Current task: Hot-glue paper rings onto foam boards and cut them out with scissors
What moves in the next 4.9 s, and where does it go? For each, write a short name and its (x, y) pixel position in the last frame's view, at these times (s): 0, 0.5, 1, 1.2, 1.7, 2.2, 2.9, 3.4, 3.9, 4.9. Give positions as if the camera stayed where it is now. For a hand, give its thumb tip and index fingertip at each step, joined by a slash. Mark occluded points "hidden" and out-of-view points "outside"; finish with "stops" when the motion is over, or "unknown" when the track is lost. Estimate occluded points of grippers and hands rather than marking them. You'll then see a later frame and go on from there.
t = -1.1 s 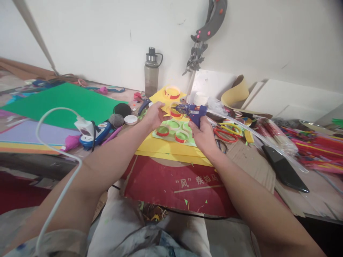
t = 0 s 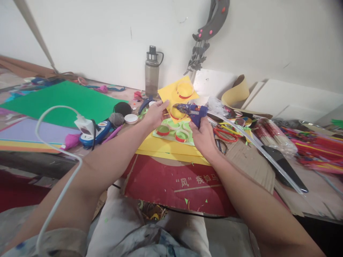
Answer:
yellow sheet with two paper rings: (177, 98) (185, 98) (186, 99) (187, 101) (188, 102) (196, 98) (200, 97) (200, 100) (200, 100) (196, 101)
left hand: (172, 98)/(171, 102) (170, 99)/(172, 102) (170, 101)/(170, 103) (174, 101)/(171, 105) (173, 101)/(172, 104) (174, 112)/(179, 99) (175, 109)/(178, 103) (176, 108)/(176, 106) (175, 106)/(176, 104) (175, 103)/(172, 106)

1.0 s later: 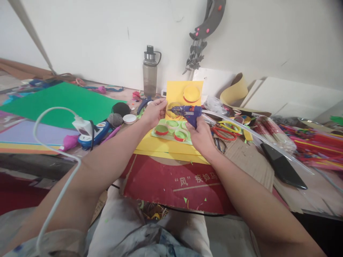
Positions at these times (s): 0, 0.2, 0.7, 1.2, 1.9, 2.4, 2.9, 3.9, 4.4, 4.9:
blue hot glue gun: (189, 113) (191, 111) (188, 114) (196, 109) (195, 109) (197, 109) (196, 109) (195, 110) (198, 109) (194, 111)
yellow sheet with two paper rings: (184, 99) (185, 100) (186, 101) (194, 97) (198, 96) (198, 99) (198, 99) (194, 101) (193, 105) (192, 106)
left hand: (168, 100)/(169, 103) (172, 101)/(170, 104) (171, 101)/(170, 103) (172, 112)/(177, 99) (173, 109)/(176, 102) (174, 107)/(174, 105) (174, 105)/(174, 103) (173, 103)/(170, 106) (176, 105)/(173, 107) (175, 101)/(174, 104)
right hand: (186, 123)/(187, 114) (188, 122)/(188, 113) (185, 124)/(186, 116) (192, 120)/(193, 110) (191, 120)/(192, 114) (191, 120)/(193, 113) (191, 120)/(193, 112) (189, 119)/(190, 112) (192, 119)/(193, 113) (190, 121)/(190, 115)

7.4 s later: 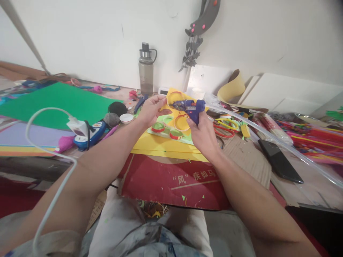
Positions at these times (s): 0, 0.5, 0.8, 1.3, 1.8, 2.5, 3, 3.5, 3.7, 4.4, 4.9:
blue hot glue gun: (191, 108) (193, 107) (193, 107) (195, 106) (208, 98) (216, 97) (221, 96) (225, 94) (227, 92) (216, 95) (211, 97)
yellow sheet with two paper rings: (181, 109) (180, 106) (180, 106) (178, 106) (178, 104) (191, 100) (195, 102) (196, 102) (187, 101) (164, 90) (161, 90)
left hand: (171, 97)/(167, 101) (170, 92)/(167, 95) (170, 92)/(167, 94) (166, 94)/(164, 96) (162, 100)/(161, 100) (175, 109)/(171, 104) (185, 114)/(185, 100) (183, 112)/(184, 101) (174, 109)/(174, 101) (154, 98)/(151, 91) (150, 96)/(148, 88)
right hand: (188, 119)/(189, 109) (190, 119)/(191, 107) (190, 119)/(191, 108) (190, 117)/(193, 108) (200, 110)/(202, 105) unknown

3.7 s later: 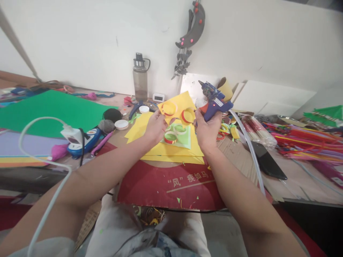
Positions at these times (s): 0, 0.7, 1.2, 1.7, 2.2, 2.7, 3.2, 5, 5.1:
blue hot glue gun: (215, 99) (205, 102) (200, 105) (197, 104) (194, 106) (190, 108) (191, 107) (193, 107) (194, 106)
yellow sheet with two paper rings: (178, 109) (157, 99) (154, 98) (155, 99) (154, 100) (155, 99) (155, 97) (159, 123) (159, 123)
left hand: (168, 115)/(168, 108) (148, 105)/(145, 98) (145, 103)/(143, 96) (147, 104)/(143, 94) (148, 104)/(144, 95) stops
right hand: (197, 111)/(205, 107) (182, 119)/(188, 120) (179, 121)/(189, 122) (179, 124)/(190, 121) (176, 129)/(188, 119) (170, 130)/(185, 125) (172, 129)/(184, 122) (182, 120)/(189, 119) (183, 119)/(190, 118)

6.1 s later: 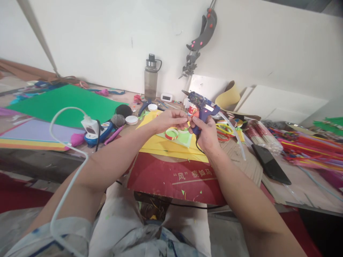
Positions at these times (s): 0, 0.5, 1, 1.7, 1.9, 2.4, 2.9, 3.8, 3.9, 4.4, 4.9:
blue hot glue gun: (203, 106) (205, 106) (203, 106) (206, 106) (206, 105) (204, 106) (205, 106) (206, 107) (204, 108) (201, 109) (199, 112)
left hand: (192, 120)/(186, 122) (186, 148)/(187, 145) (178, 165)/(180, 159) (196, 131)/(185, 131) (195, 126)/(189, 124) (192, 125)/(188, 125) (193, 151)/(189, 153) unknown

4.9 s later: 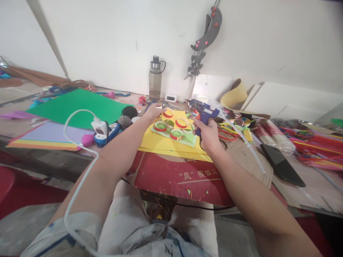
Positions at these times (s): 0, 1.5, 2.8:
blue hot glue gun: (205, 111) (224, 102) (206, 109)
yellow sheet with two paper rings: (175, 118) (191, 103) (173, 101)
left hand: (169, 110)/(165, 107) (179, 102)/(186, 103) (162, 101)/(170, 101)
right hand: (192, 119)/(200, 120) (210, 110)/(216, 112) (196, 117)/(194, 118)

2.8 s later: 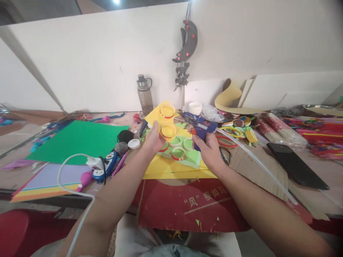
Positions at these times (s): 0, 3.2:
blue hot glue gun: (200, 125) (188, 137)
right hand: (192, 135)/(190, 134) (185, 145)/(184, 140)

